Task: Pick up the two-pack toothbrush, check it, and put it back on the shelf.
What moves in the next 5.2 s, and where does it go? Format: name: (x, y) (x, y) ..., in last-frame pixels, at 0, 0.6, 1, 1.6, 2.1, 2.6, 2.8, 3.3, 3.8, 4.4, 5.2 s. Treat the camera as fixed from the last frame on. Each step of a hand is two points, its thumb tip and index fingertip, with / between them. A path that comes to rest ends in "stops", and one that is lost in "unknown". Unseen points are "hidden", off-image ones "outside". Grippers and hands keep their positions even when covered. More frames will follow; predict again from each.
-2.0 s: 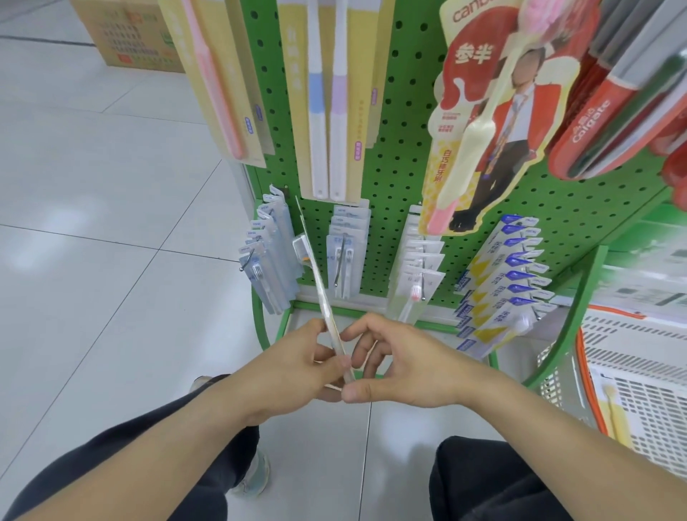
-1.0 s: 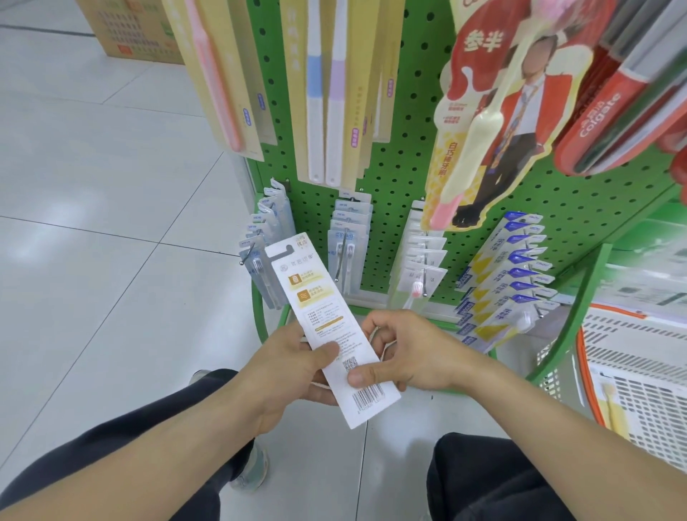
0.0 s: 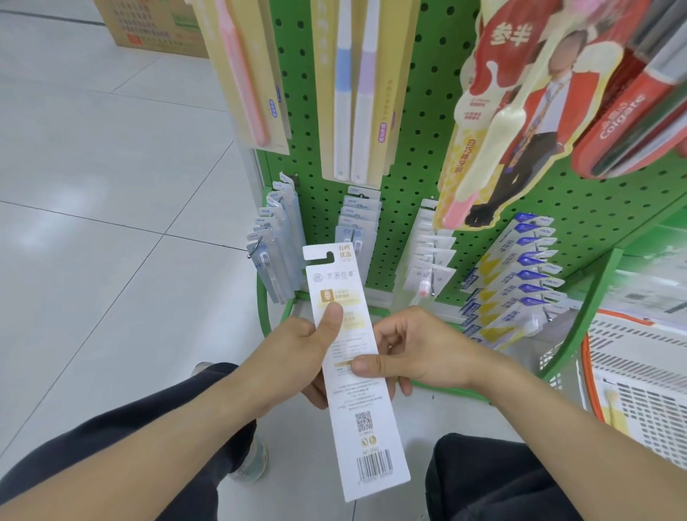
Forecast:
orange and gray toothbrush two-pack: (354, 363) (360, 376) (357, 416) (356, 335) (339, 319) (305, 252) (251, 141) (323, 28) (353, 43) (375, 47) (353, 51)
left hand: (343, 306)/(358, 361) (355, 337)/(367, 335) (360, 379)/(371, 384) (377, 358)/(359, 307) (338, 315)/(357, 311) (294, 233)/(287, 197) (223, 96)/(176, 25) outside outside outside outside
right hand: (351, 366)/(351, 362) (363, 382)/(355, 346) (371, 340)/(381, 301) (393, 292)/(389, 283) (395, 291)/(398, 301) (336, 172)/(354, 164) outside outside outside outside outside

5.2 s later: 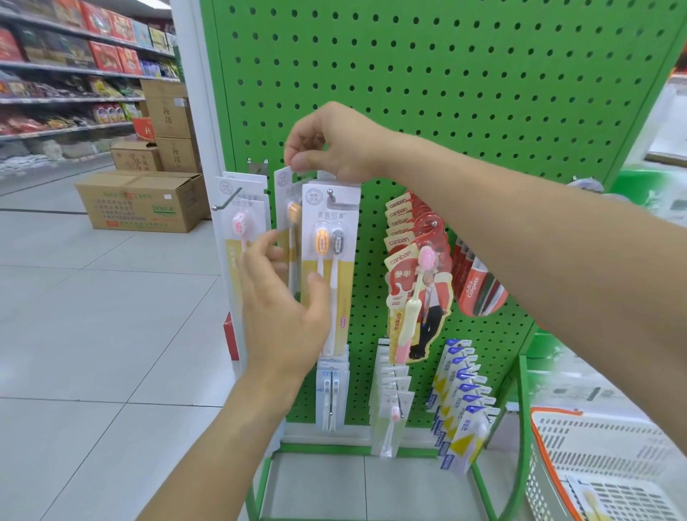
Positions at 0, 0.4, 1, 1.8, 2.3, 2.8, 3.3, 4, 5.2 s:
orange and gray toothbrush two-pack: (290, 236) (269, 314) outside outside outside (353, 509) (336, 481) (326, 435) (327, 433)
left hand: (314, 271)/(279, 232) (240, 289)/(219, 265) (321, 432)/(337, 444) (332, 456)/(347, 468) (337, 443)/(352, 455) (343, 458)/(360, 450) (337, 456)/(342, 445) (327, 437)/(331, 428) (352, 474)/(332, 478)
right hand: (299, 166)/(300, 170) (265, 216)/(262, 220) (330, 430)/(323, 419) (336, 465)/(342, 474) (337, 486)/(343, 456) (352, 445)/(346, 424) (338, 465)/(351, 463) (345, 500)/(345, 475) (345, 515)/(354, 484)

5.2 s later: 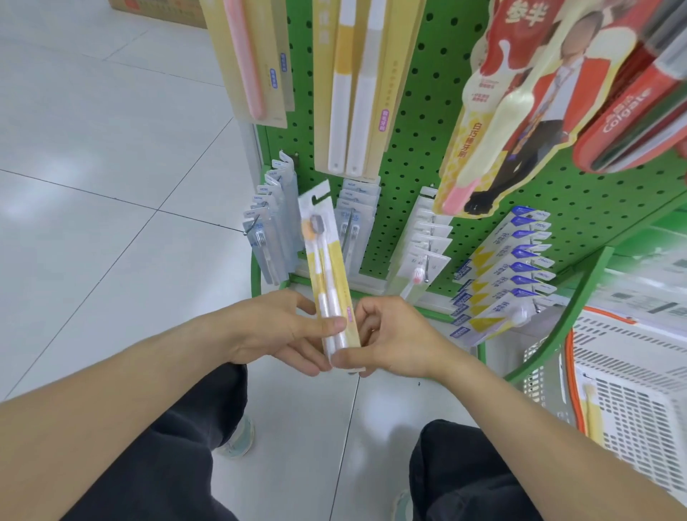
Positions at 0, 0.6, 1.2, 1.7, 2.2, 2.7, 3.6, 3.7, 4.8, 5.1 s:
orange and gray toothbrush two-pack: (330, 279) (330, 317) (334, 357) (339, 363) (329, 371) (319, 377) (341, 320) (336, 323) outside outside
left hand: (349, 329)/(329, 323) (333, 346)/(351, 344) (328, 334)/(329, 309) (337, 345)/(350, 312) (343, 315)/(344, 318) (347, 319)/(342, 329) (360, 312)/(364, 316) (352, 311)/(361, 303) outside outside
right hand: (333, 361)/(351, 335) (324, 369)/(342, 304) (326, 374)/(328, 334) (336, 355)/(338, 335) (340, 335)/(339, 319) (357, 277)/(351, 324) (369, 285)/(387, 251) (364, 280)/(383, 237) outside outside

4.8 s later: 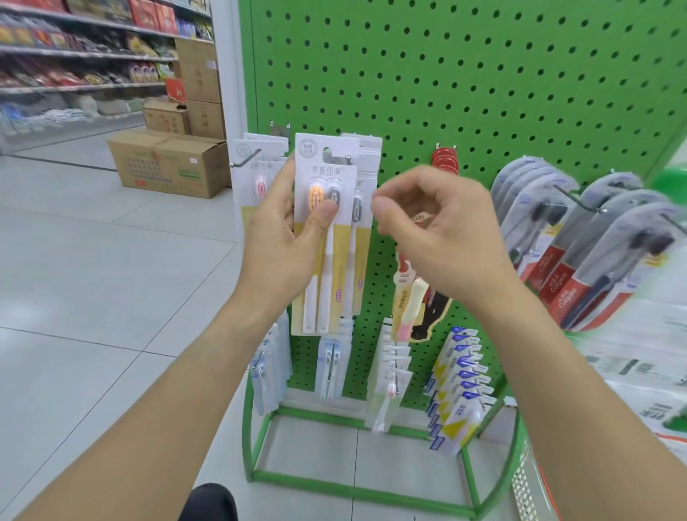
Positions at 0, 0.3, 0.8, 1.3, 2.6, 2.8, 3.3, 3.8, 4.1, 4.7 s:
orange and gray toothbrush two-pack: (323, 236) (341, 240) (331, 244) (343, 249) (339, 243) stops
blue and purple toothbrush two-pack: hidden hidden hidden hidden (266, 268) (280, 377) (325, 497) (340, 485) (357, 471) (337, 502)
left hand: (335, 200)/(323, 157) (353, 197)/(331, 150) (364, 185)/(346, 131) (352, 183)/(351, 141) (261, 224)/(275, 243) (274, 331)/(291, 339) (338, 405)/(334, 439) (344, 380)/(345, 418) (345, 401)/(357, 413) (328, 397)/(342, 420)
right hand: (379, 202)/(374, 204) (374, 157)/(367, 132) (389, 114)/(372, 114) (367, 135)/(371, 130) (284, 175)/(276, 174) (294, 306)/(284, 303) (351, 399)/(352, 419) (349, 403)/(362, 429) (355, 400)/(363, 413) (327, 447)/(329, 415)

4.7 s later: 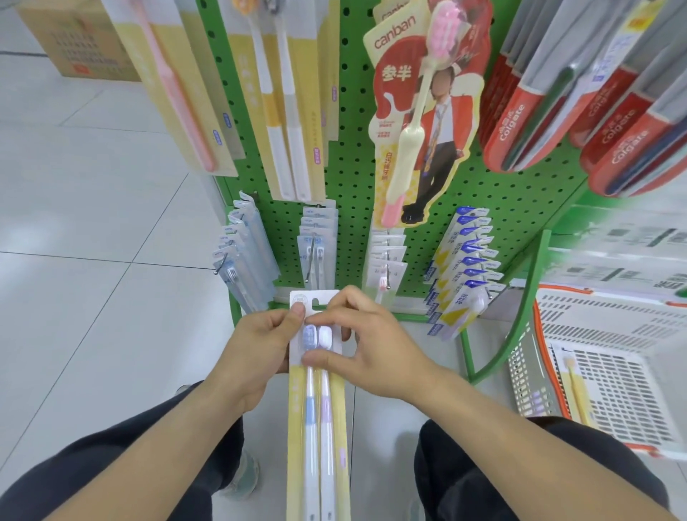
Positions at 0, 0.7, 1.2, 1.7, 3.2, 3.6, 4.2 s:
blue and purple toothbrush two-pack: (318, 406) (333, 367) (306, 327) (311, 328) (309, 293) (280, 304) (312, 310)
left hand: (303, 301)/(323, 323) (322, 319)/(339, 310) (295, 305)/(285, 281) (302, 327)/(293, 273) (328, 347)/(316, 323) (331, 344)/(326, 341) (320, 366)/(316, 324)
right hand: (301, 355)/(304, 320) (332, 296)/(329, 288) (308, 316)/(322, 288) (313, 323)/(320, 323) (331, 357)/(333, 326) (312, 383)/(310, 342) (322, 392)/(323, 355)

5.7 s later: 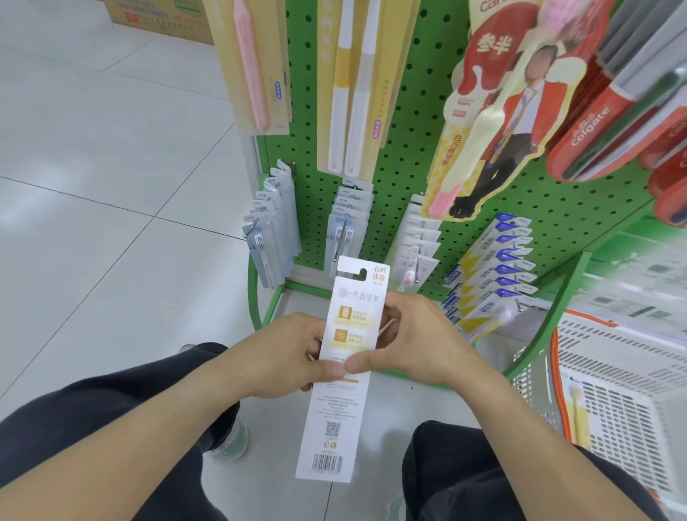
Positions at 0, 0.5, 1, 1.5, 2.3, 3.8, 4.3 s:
blue and purple toothbrush two-pack: (343, 367) (346, 361) (344, 384) (327, 393) (351, 303) (340, 6) (371, 11)
left hand: (345, 370)/(360, 355) (343, 330)/(346, 301) (340, 316)/(354, 317) (346, 310)/(356, 316) (329, 333)/(361, 263) outside outside
right hand: (346, 368)/(353, 324) (345, 346)/(343, 303) (348, 322)/(351, 309) (353, 295)/(351, 308) (369, 278)/(365, 293) outside outside

